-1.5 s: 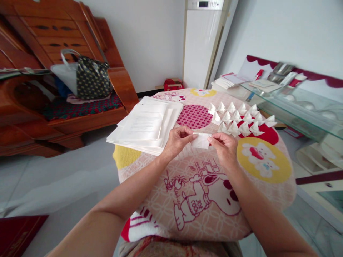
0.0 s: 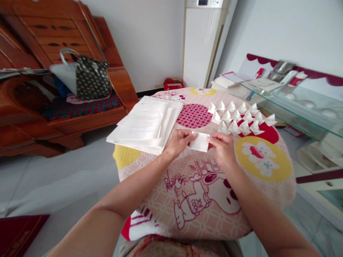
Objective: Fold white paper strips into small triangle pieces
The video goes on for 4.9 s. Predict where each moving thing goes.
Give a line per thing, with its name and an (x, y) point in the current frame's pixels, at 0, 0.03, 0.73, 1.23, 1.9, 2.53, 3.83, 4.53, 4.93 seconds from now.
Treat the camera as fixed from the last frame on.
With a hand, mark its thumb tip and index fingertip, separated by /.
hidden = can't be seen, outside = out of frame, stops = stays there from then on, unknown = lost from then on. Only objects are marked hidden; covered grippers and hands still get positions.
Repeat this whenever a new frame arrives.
small folded white paper: (200, 142) (200, 142) (204, 140) (197, 153) (192, 142) (194, 148) (197, 150) (196, 154) (196, 153)
left hand: (199, 134)/(191, 143) (199, 133)/(191, 143) (205, 143)/(195, 149) (203, 143)/(197, 146) (197, 133)/(191, 138) (200, 148)/(198, 140) (195, 150)/(197, 152) (192, 148)/(191, 152) (192, 148)/(189, 152)
right hand: (206, 138)/(209, 141) (206, 138)/(209, 141) (209, 136)/(212, 139) (201, 144)/(203, 148) (198, 145)/(202, 151) (200, 150)/(204, 154) (203, 151)/(199, 153) (202, 151)/(201, 154) (204, 150)/(206, 155)

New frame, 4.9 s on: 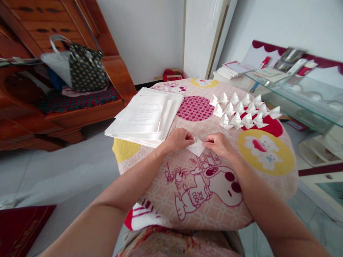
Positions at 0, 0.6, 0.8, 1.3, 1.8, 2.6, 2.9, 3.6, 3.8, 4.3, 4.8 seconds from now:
small folded white paper: (197, 147) (197, 147) (198, 148) (197, 148) (195, 148) (194, 148) (193, 146) (196, 148) (196, 147) (197, 147) (203, 140)
left hand: (193, 142)/(190, 146) (195, 139)/(193, 141) (195, 139)/(193, 141) (194, 139)/(193, 141) (195, 139)/(193, 142) (194, 139)/(194, 141) (193, 139)/(193, 141) (195, 140)/(193, 141) (194, 140)/(193, 140) (194, 140)/(194, 139) (199, 136)/(195, 135)
right hand: (205, 144)/(207, 148) (208, 146)/(206, 146) (209, 146)/(207, 147) (206, 144)/(208, 147) (199, 142)/(196, 147) (197, 149)/(189, 151) (194, 150)/(187, 149) (201, 145)/(202, 145) (204, 145)/(206, 145) (206, 143)/(209, 146) (209, 137)/(207, 137)

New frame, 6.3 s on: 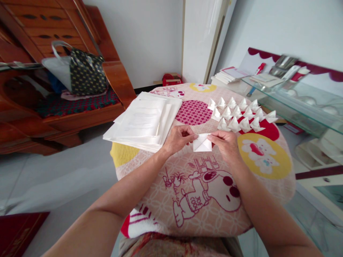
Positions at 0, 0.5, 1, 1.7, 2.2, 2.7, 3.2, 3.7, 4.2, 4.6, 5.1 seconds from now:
left hand: (201, 136)/(193, 139) (199, 138)/(192, 141) (200, 139)/(194, 142) (200, 137)/(193, 140) (200, 139)/(192, 141) (201, 142)/(193, 143) (201, 140)/(195, 138) (203, 143)/(199, 145) (199, 145)/(202, 144) (198, 147)/(205, 139) (202, 137)/(196, 141)
right hand: (207, 137)/(208, 140) (207, 138)/(207, 140) (204, 140)/(202, 137) (206, 139)/(206, 139) (208, 139)/(209, 143) (202, 142)/(204, 147) (202, 140)/(212, 148) (202, 137)/(209, 146) (205, 137)/(209, 143) (206, 136)/(211, 142) (202, 138)/(209, 146)

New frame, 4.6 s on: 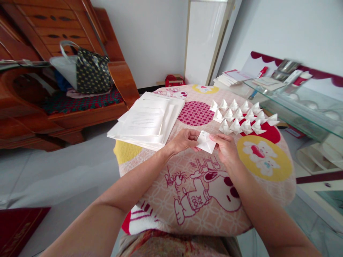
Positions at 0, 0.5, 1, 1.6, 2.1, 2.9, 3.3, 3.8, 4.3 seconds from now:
small folded white paper: (206, 142) (202, 145) (202, 143) (206, 144) (201, 140) (194, 150) (194, 152) (196, 152) (197, 148)
left hand: (200, 147)/(207, 140) (205, 137)/(198, 141) (202, 135)/(195, 140) (201, 140)/(199, 140) (199, 136)/(198, 137) (191, 147)/(196, 144) (189, 150)/(195, 148) (191, 150)/(194, 152) (192, 151)/(190, 152)
right hand: (208, 136)/(213, 142) (205, 138)/(211, 146) (203, 139)/(204, 142) (205, 141)/(206, 143) (205, 143)/(206, 151) (200, 155)/(192, 154) (201, 156)/(194, 158) (202, 153)/(203, 159) (201, 148)/(203, 153)

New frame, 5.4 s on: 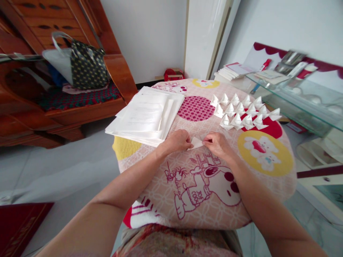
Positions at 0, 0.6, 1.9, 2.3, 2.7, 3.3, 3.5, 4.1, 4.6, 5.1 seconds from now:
small folded white paper: (196, 143) (196, 143) (202, 136) (202, 135) (207, 132) (206, 134) (205, 135) (203, 138) (203, 134) (203, 133)
left hand: (190, 146)/(186, 149) (190, 146)/(187, 147) (202, 142)/(194, 138) (202, 140)/(195, 138) (204, 136)/(199, 142) (203, 146)/(199, 149) (203, 148)/(198, 149) (202, 149)/(200, 149) (207, 136)/(203, 141) (208, 137)/(200, 141)
right hand: (204, 142)/(204, 146) (204, 142)/(204, 146) (209, 135)/(210, 142) (210, 133)/(210, 138) (210, 132)/(209, 136) (209, 133)/(209, 138) (209, 134)/(209, 138) (206, 136)/(206, 141) (205, 132)/(207, 138) (204, 131)/(207, 138)

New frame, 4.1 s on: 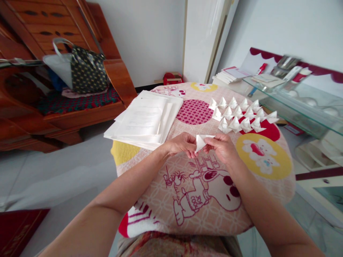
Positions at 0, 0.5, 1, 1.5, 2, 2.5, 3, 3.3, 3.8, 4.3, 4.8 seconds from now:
left hand: (200, 152)/(199, 153) (205, 139)/(201, 144) (206, 140)/(199, 144) (205, 142)/(199, 145) (204, 144)/(200, 144) (204, 141)/(198, 144) (205, 143)/(199, 144) (202, 137)/(192, 142) (200, 132)/(195, 139) (200, 132)/(196, 138) (200, 131)/(199, 138)

